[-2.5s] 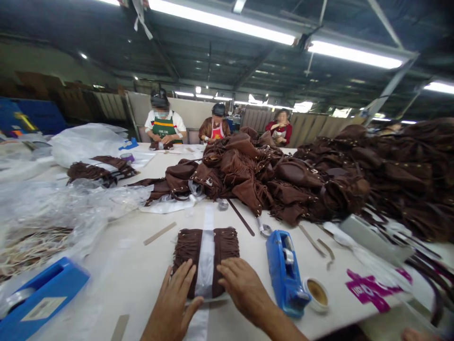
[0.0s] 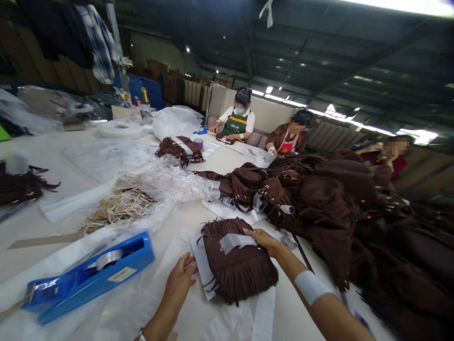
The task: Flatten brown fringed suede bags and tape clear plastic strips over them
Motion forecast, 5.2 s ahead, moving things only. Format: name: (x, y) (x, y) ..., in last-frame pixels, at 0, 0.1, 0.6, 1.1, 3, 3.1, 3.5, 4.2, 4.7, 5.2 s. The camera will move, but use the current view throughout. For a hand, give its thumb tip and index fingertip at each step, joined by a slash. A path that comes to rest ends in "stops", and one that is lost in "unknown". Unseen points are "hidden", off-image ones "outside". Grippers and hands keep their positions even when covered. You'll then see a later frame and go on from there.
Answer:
brown fringed suede bag: hidden (237, 259) (237, 265) (244, 279) outside outside outside outside outside (277, 320)
left hand: (195, 261)/(191, 253) (200, 259)/(194, 253) (207, 264)/(204, 264) (212, 285)/(212, 271) unknown

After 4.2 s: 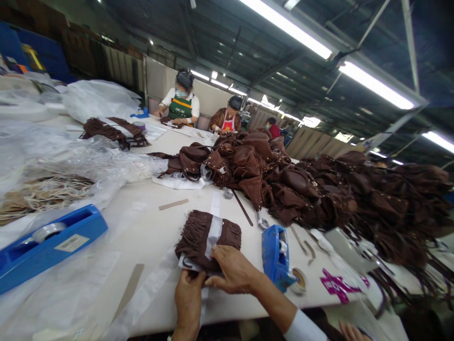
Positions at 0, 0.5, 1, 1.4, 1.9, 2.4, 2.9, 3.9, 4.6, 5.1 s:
brown fringed suede bag: (210, 242) (210, 238) (211, 223) (218, 212) (226, 209) (232, 202) (213, 216) (211, 248) (214, 248) (215, 246)
clear plastic strip: hidden hidden (116, 302) (116, 302) (164, 254) (209, 236) (218, 251) (214, 313) (228, 323) (243, 293)
left hand: (205, 269)/(200, 262) (204, 259)/(198, 250) (172, 256)/(174, 243) (179, 253)/(182, 241) (203, 235)/(205, 237) (215, 238)/(215, 236) (217, 257)/(217, 264) (211, 302)/(207, 308) (222, 299)/(217, 309) (226, 276)/(224, 289)
right hand: (208, 284)/(210, 260) (215, 267)/(213, 258) (226, 234)/(228, 228) (231, 212)/(236, 209) (239, 210)/(243, 206) (245, 206)/(248, 201) (229, 226)/(229, 221) (211, 284)/(208, 266) (210, 294)/(209, 269) (209, 290)/(207, 271)

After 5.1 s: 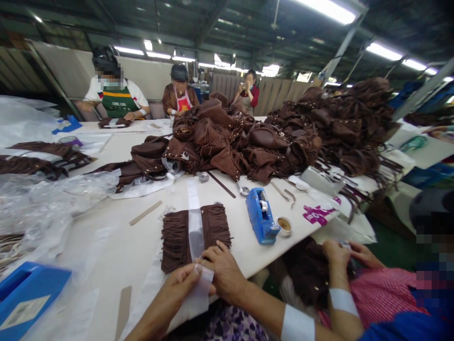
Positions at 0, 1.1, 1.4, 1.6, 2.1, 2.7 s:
clear plastic strip: (197, 292) (190, 228) (189, 228) (189, 228) (190, 228) (196, 233)
left hand: (202, 266)/(208, 275) (189, 232)/(186, 241) (186, 229)/(185, 230) (185, 228)/(184, 228) (187, 224)/(185, 233) (203, 240)/(196, 242)
right hand: (201, 278)/(194, 262) (203, 245)/(202, 245) (202, 240)/(200, 240) (202, 239)/(199, 239) (199, 230)/(199, 230) (205, 226)/(201, 227)

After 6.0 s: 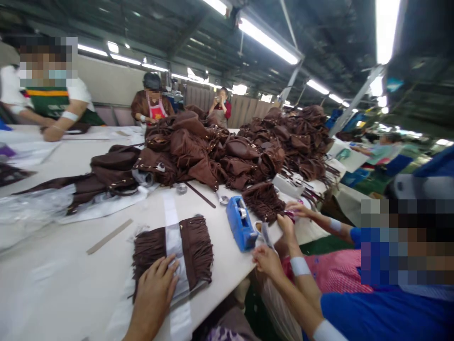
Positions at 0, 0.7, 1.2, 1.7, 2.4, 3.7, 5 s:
left hand: (173, 272)/(178, 260) (167, 278)/(177, 261) (163, 281)/(174, 264) (168, 273)/(173, 265) (171, 273)/(175, 262) (172, 277)/(177, 261) (174, 289)/(171, 305)
right hand: (248, 247)/(252, 254) (178, 280)/(176, 278) (177, 284)/(174, 287) (177, 283)/(177, 286) (188, 292)/(189, 285) (200, 254)/(195, 242) (164, 234)/(175, 232)

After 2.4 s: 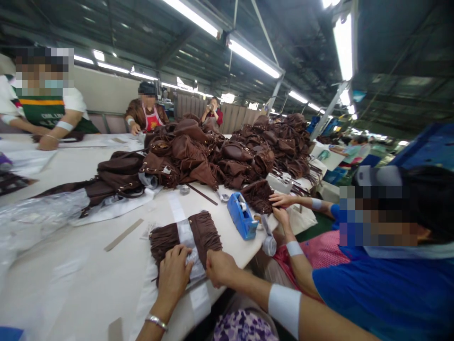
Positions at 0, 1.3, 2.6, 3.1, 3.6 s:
brown fringed suede bag: (185, 244) (192, 244) (195, 247) (199, 248) (165, 219)
clear plastic strip: (189, 244) (193, 243) (192, 250) (194, 251) (152, 220)
left hand: (188, 259)/(190, 250) (190, 261)/(192, 249) (194, 270)/(192, 285) (196, 273)/(193, 288) (130, 245)/(126, 255)
right hand: (206, 271)/(206, 266) (215, 238)/(208, 230) (180, 226)/(187, 226) unknown

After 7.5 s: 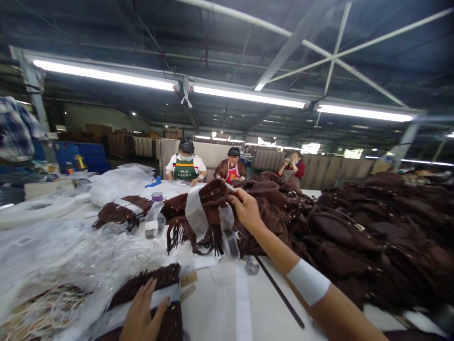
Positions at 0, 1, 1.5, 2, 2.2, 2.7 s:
brown fringed suede bag: (142, 305) (159, 310) (171, 313) stops
clear plastic strip: (131, 311) (161, 308) (182, 307) stops
brown fringed drawstring bag: (200, 214) (262, 216) (276, 246) (282, 290) outside outside
right hand: (230, 197)/(228, 199) (296, 204)/(297, 202) (311, 245)/(308, 243) (320, 289)/(319, 291) (327, 338)/outside outside

